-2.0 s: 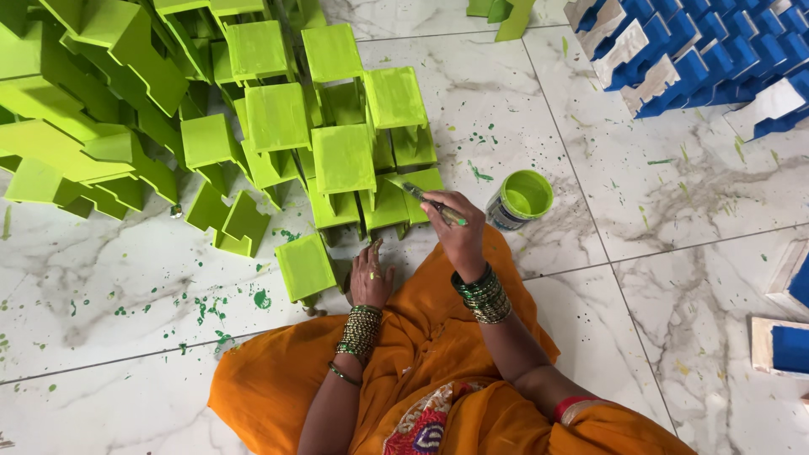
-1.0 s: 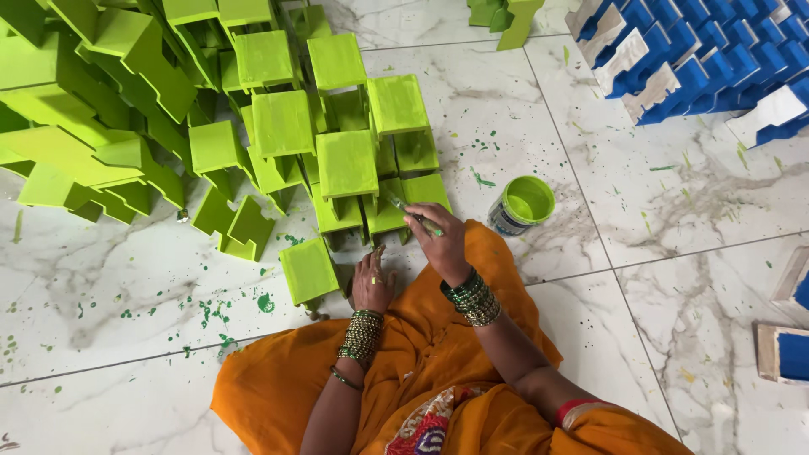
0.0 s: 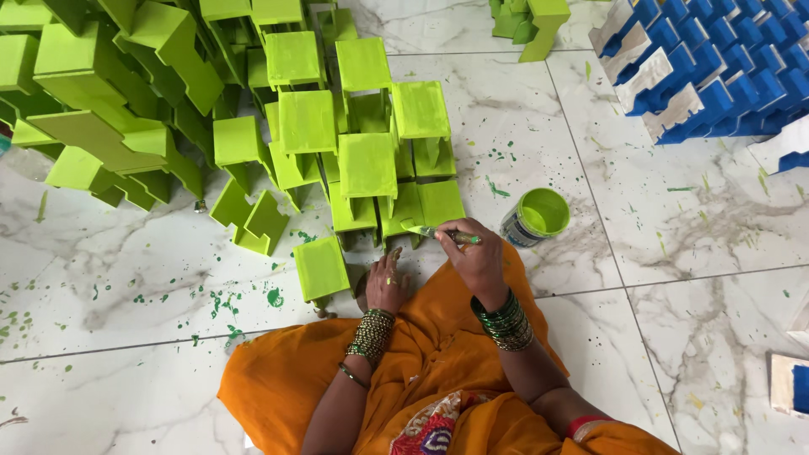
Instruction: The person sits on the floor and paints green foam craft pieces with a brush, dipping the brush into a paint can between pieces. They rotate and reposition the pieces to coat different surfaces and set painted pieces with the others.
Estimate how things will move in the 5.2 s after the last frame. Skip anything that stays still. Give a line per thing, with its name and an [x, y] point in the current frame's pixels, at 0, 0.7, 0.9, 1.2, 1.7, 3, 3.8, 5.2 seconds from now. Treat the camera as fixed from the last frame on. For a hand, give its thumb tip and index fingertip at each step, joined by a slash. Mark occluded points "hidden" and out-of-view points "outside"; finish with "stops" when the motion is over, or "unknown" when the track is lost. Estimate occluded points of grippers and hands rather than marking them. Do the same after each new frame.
paintbrush with green paint: [441, 234] [456, 250] [463, 253] [440, 284] [417, 293] [375, 287] [389, 287] [436, 281]
left hand: [408, 275]/[398, 245] [405, 274]/[396, 244] [404, 267]/[393, 239] [425, 286]/[419, 256] [414, 288]/[412, 281] [380, 290]/[384, 283] [394, 285]/[396, 280] [449, 279]/[456, 273]
right hand: [439, 235]/[442, 230] [449, 254]/[452, 243] [458, 262]/[454, 251] [446, 296]/[434, 291] [440, 300]/[433, 281] [435, 281]/[429, 276] [433, 283]/[428, 279] [434, 284]/[439, 280]

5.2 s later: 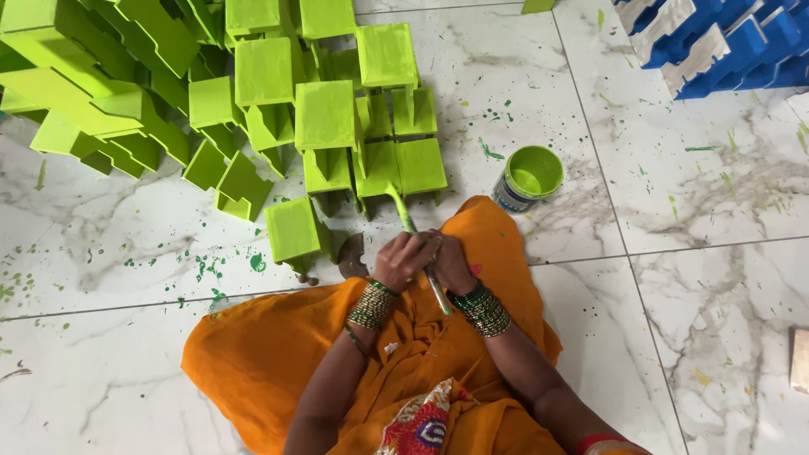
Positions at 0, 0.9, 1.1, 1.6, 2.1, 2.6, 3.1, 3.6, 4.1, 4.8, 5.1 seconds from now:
paintbrush with green paint: [417, 246] [443, 254] [426, 259] [426, 258] [405, 256] [398, 251] [420, 247] [461, 238] [506, 217] [586, 160] [578, 186]
left hand: [430, 244]/[437, 238] [458, 255]/[462, 246] [432, 258]/[445, 247] [432, 271]/[445, 250] [414, 260]/[422, 242] [404, 253]/[418, 229] [413, 251]/[398, 220] [424, 278]/[422, 277] [455, 301]/[439, 280] [356, 251]/[352, 235] [361, 260]/[343, 225]
right hand: [413, 249]/[420, 245] [427, 241]/[423, 229] [412, 252]/[412, 247] [410, 256]/[411, 252] [415, 247]/[414, 238] [420, 269]/[419, 244] [436, 268]/[432, 249] [472, 254]/[471, 243] [524, 237]/[522, 220] [595, 165]/[602, 158] [579, 180]/[586, 177]

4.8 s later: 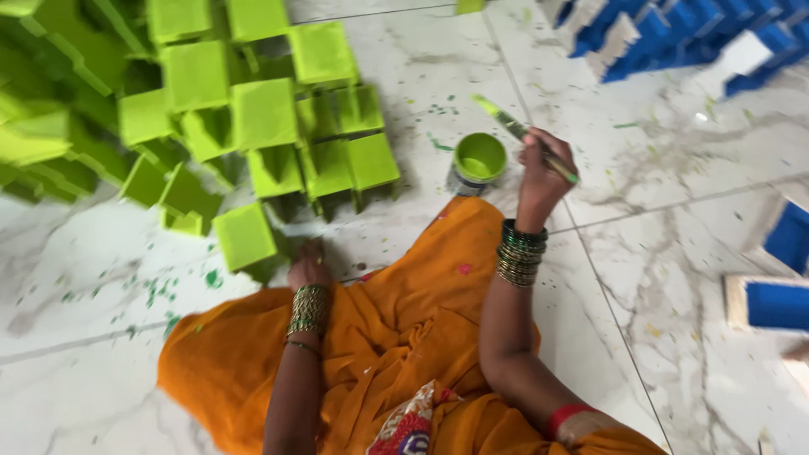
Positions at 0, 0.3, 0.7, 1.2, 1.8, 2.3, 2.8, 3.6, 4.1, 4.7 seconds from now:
paintbrush with green paint: [525, 136] [522, 163] [500, 163] [495, 166] [493, 167] [526, 174] [523, 169] [530, 170] [529, 164] [438, 156]
right hand: [533, 140]/[539, 133] [522, 157]/[528, 154] [500, 161]/[507, 156] [493, 162]/[500, 160] [494, 163]/[500, 162] [535, 168]/[535, 167] [529, 164]/[531, 162] [538, 165]/[539, 165] [538, 161]/[540, 159] [442, 163]/[447, 152]

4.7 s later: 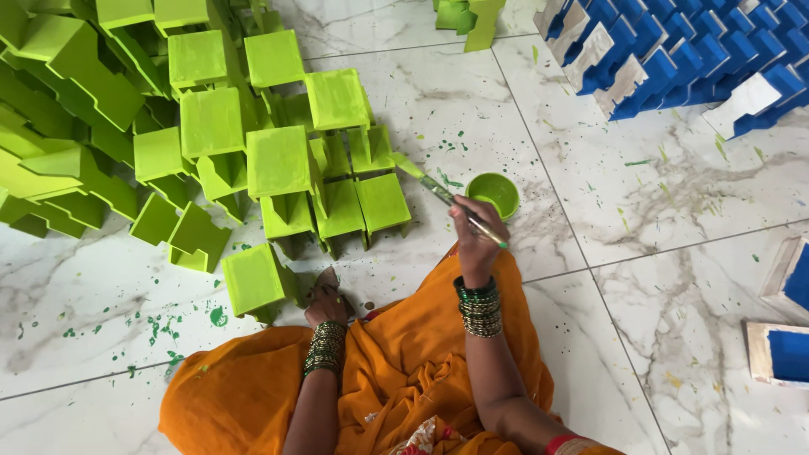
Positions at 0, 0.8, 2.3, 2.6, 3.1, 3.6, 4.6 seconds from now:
paintbrush with green paint: [450, 200] [425, 205] [422, 180] [420, 148] [429, 174] [414, 184] [399, 187]
right hand: [455, 207]/[460, 197] [426, 210]/[431, 200] [420, 183]/[426, 173] [418, 150]/[425, 143] [428, 168]/[432, 164] [408, 179]/[413, 172] [392, 185]/[396, 179]

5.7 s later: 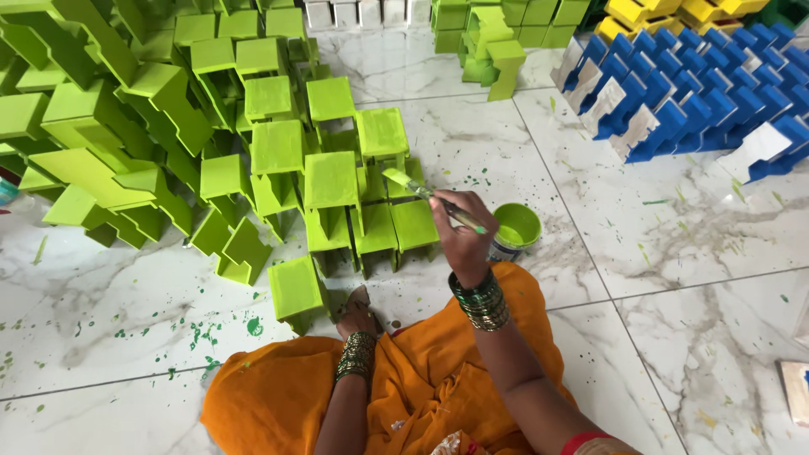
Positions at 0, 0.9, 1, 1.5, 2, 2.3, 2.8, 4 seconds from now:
paintbrush with green paint: [435, 200] [392, 122] [391, 123] [411, 160] [393, 126] [394, 138] [415, 146] [471, 130]
right hand: [434, 198]/[439, 191] [383, 118]/[389, 113] [383, 120]/[391, 116] [406, 156]/[413, 150] [386, 124]/[394, 116] [386, 136]/[393, 130] [410, 145]/[418, 136] [470, 123]/[473, 122]

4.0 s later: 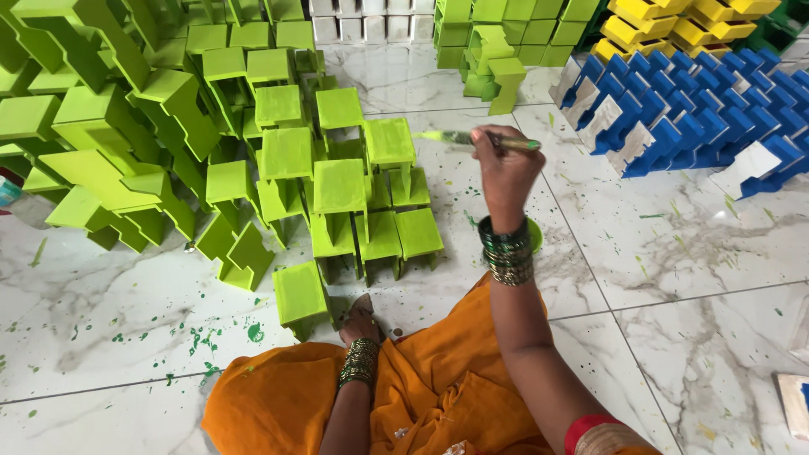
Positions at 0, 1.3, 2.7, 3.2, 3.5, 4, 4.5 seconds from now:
paintbrush with green paint: [478, 139] [426, 210] [428, 240] [372, 186] [456, 217] [577, 234] [537, 239]
left hand: [378, 315]/[358, 304] [375, 319]/[357, 304] [379, 319]/[361, 306] [374, 314]/[359, 302] [378, 318]/[355, 299] [360, 322]/[348, 306] [357, 329]/[346, 311]
right hand: [477, 133]/[479, 132] [430, 211]/[431, 204] [425, 238]/[428, 228] [364, 182]/[369, 176] [468, 215]/[469, 205] [572, 231]/[584, 227] [533, 239]/[542, 236]

